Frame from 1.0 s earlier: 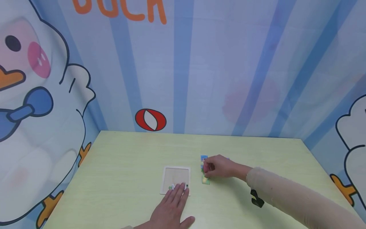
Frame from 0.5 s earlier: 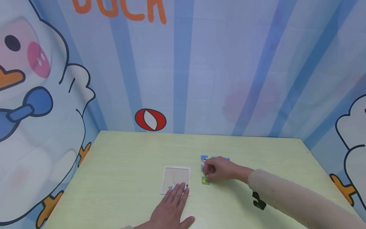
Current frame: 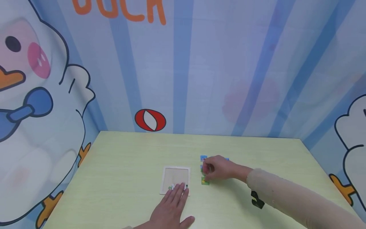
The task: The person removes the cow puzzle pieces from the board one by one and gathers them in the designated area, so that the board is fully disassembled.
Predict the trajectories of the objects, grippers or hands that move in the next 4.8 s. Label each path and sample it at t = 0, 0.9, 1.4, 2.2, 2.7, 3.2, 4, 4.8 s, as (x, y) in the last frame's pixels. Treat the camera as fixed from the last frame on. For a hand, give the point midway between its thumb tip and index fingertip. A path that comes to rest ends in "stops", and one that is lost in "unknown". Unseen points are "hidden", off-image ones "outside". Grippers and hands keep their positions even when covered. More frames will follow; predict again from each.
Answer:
green edge puzzle piece with cow legs: (173, 188) (173, 188) (173, 188) (173, 188) (174, 189) (174, 189) (174, 187) (191, 175)
right hand: (203, 171) (188, 168) (177, 172) (175, 178) (174, 181) (174, 181) (173, 177) (188, 167)

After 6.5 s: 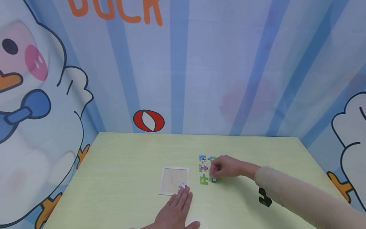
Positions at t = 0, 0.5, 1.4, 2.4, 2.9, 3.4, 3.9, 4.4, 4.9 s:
right hand: (211, 171) (210, 172) (210, 176) (204, 172) (197, 172) (189, 174) (185, 176) (185, 176) (183, 178)

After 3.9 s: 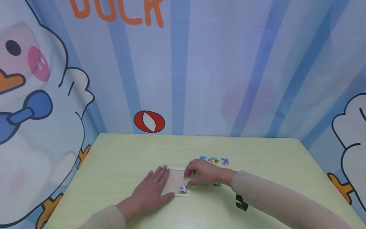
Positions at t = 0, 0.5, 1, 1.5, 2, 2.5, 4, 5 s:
white and green corner puzzle piece: (183, 189) (183, 189) (183, 189) (183, 189) (183, 189) (182, 189) (182, 190) (204, 180)
right hand: (185, 176) (185, 177) (183, 179) (183, 180) (182, 183) (181, 183) (180, 181) (200, 172)

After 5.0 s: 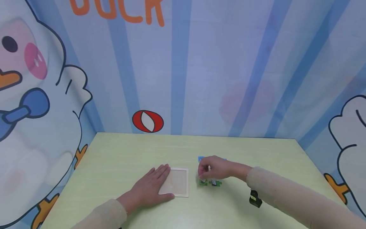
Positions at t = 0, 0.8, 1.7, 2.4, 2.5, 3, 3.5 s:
white and green corner puzzle piece: (203, 180) (218, 180) (226, 182) stops
right hand: (199, 172) (213, 170) (221, 174) (220, 174) (220, 174) (222, 178) (222, 178)

